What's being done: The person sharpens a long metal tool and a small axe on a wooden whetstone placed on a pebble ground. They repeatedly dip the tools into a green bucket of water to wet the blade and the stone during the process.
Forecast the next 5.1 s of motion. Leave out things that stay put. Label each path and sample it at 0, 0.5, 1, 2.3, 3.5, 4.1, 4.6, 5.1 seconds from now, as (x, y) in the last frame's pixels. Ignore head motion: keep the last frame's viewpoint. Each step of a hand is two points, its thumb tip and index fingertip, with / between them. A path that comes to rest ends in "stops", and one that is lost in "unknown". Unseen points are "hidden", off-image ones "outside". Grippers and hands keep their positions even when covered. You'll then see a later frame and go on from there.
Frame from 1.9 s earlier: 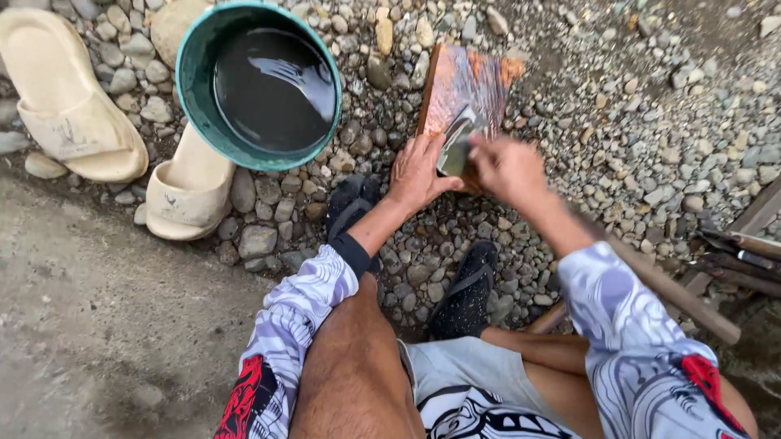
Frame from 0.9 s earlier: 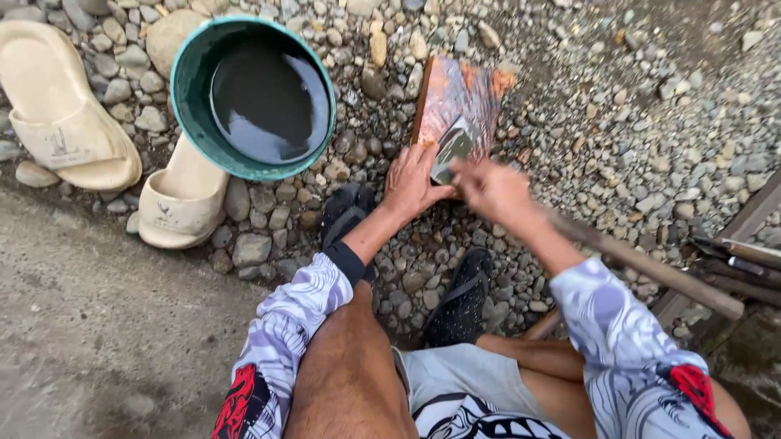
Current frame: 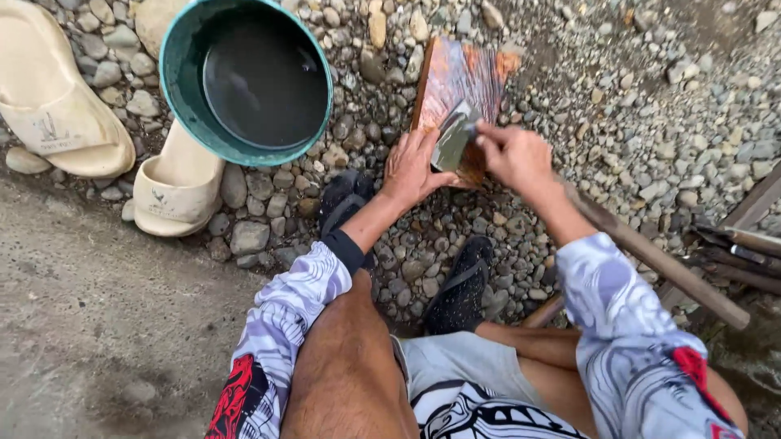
long metal chisel-like tool with wooden handle: (610, 227) (605, 230) (599, 238) (545, 243) hidden (571, 227) (565, 217) (559, 207)
right hand: (471, 155)/(467, 145) (468, 159)/(464, 154) (471, 164)/(465, 160) (452, 177)/(443, 149) (460, 160)/(452, 136) (463, 155)/(457, 131) (459, 165)/(452, 137) (500, 119)/(505, 79)

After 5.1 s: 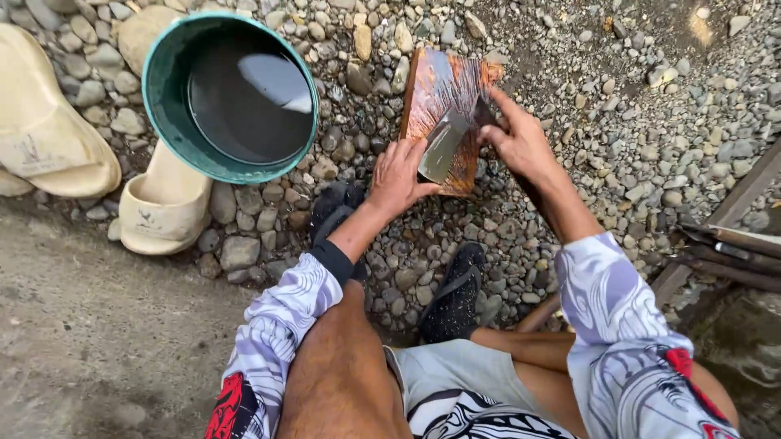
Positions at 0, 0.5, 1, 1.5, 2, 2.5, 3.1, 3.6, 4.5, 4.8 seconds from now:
long metal chisel-like tool with wooden handle: (549, 217) (572, 224) (595, 228) (605, 245) (589, 246) (585, 212) (550, 246) (551, 255) hidden hidden
right hand: (488, 132)/(491, 94) (460, 169)/(456, 143) (458, 161)/(455, 157) (453, 182)/(449, 167) (449, 183)/(442, 170) (501, 133)/(504, 127) (456, 171)/(451, 149) (445, 179)/(440, 151) (450, 176)/(445, 151) (450, 172)/(445, 148)

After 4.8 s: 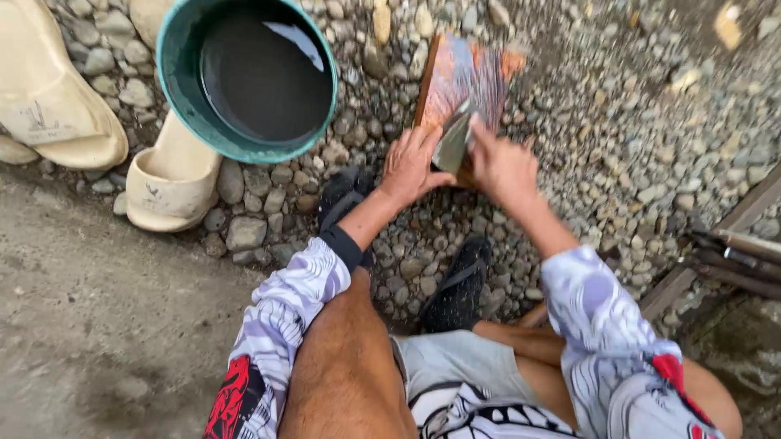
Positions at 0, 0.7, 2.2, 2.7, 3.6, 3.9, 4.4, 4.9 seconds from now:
long metal chisel-like tool with wooden handle: hidden hidden hidden hidden hidden (552, 246) (597, 225) (602, 241)
right hand: (464, 164)/(460, 138) (465, 157)/(465, 128) (465, 154)/(465, 126) (462, 167)/(459, 140) (478, 149)/(473, 129) (498, 144)/(496, 116) (477, 157)/(475, 136) (469, 169)/(459, 158)

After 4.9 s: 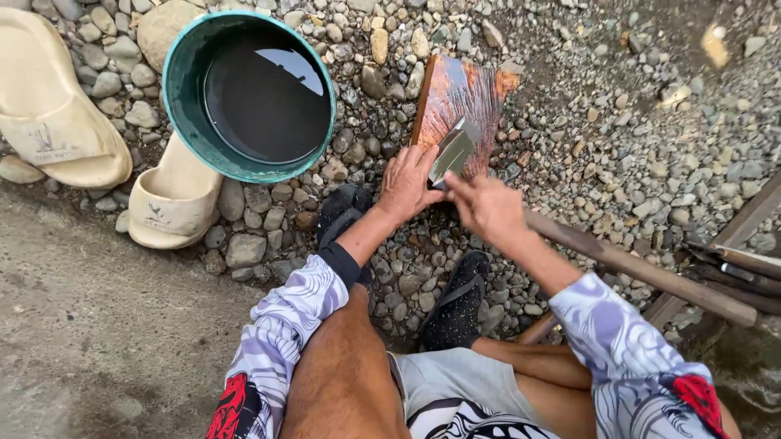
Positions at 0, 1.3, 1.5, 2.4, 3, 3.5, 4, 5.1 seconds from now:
long metal chisel-like tool with wooden handle: (598, 250) (543, 258) (554, 260) hidden hidden hidden hidden (576, 239)
right hand: (465, 180)/(455, 169) (472, 179)/(468, 160) (466, 182)/(467, 159) (464, 176)/(460, 149) (460, 177)/(457, 150) (458, 185)/(451, 158) (459, 179)/(455, 150) (472, 175)/(471, 148)

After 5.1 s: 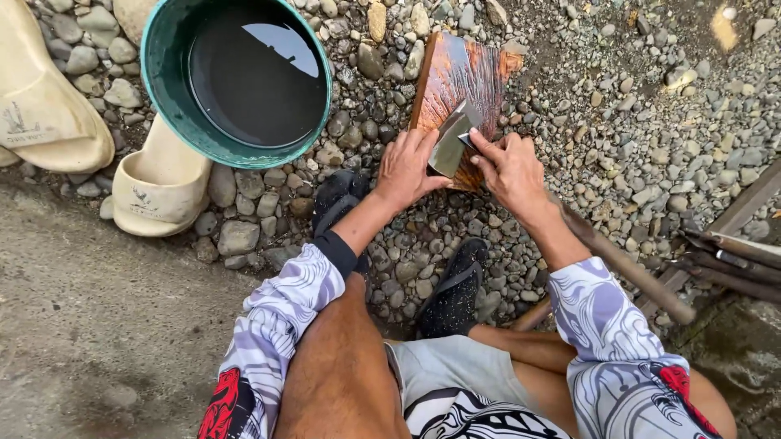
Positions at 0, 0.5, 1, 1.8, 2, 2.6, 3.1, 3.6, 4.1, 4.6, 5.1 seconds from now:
long metal chisel-like tool with wooden handle: (581, 229) (621, 226) (614, 253) (597, 221) (554, 243) (557, 243) (556, 239) (556, 235) (556, 230) (559, 224) (563, 217)
right hand: (475, 161)/(475, 134) (467, 165)/(464, 146) (466, 174)/(456, 159) (522, 126)/(517, 104) (491, 156)/(484, 136) (467, 162)/(463, 134) (461, 168)/(452, 141) stops

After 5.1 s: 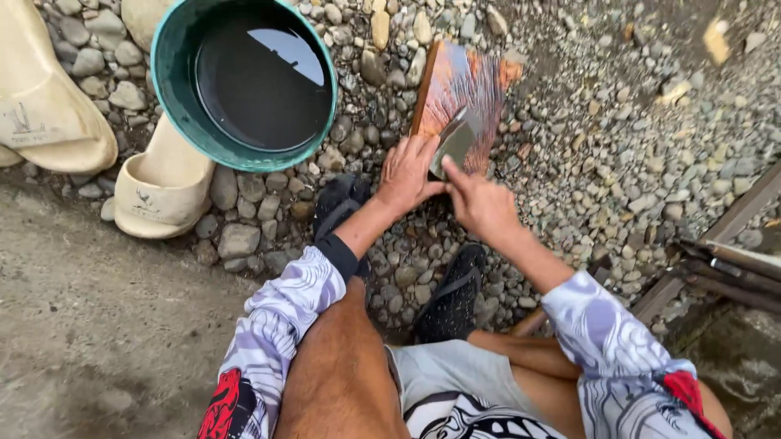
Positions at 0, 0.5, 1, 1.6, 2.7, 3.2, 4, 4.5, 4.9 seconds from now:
long metal chisel-like tool with wooden handle: (562, 221) (566, 215) (559, 242) (608, 240) hidden (370, 194) (499, 281) (497, 283) (546, 281)
left hand: (453, 186)/(435, 133) (450, 186)/(435, 133) (451, 189)/(435, 135) (450, 192)/(435, 135) (597, 255)/(601, 202) (493, 162)/(485, 115) (542, 331)/(522, 250) (535, 316)/(509, 245) (574, 312)/(558, 244)
right hand: (460, 173)/(454, 144) (494, 123)/(494, 94) (473, 163)/(475, 134) (469, 162)/(463, 147) unknown

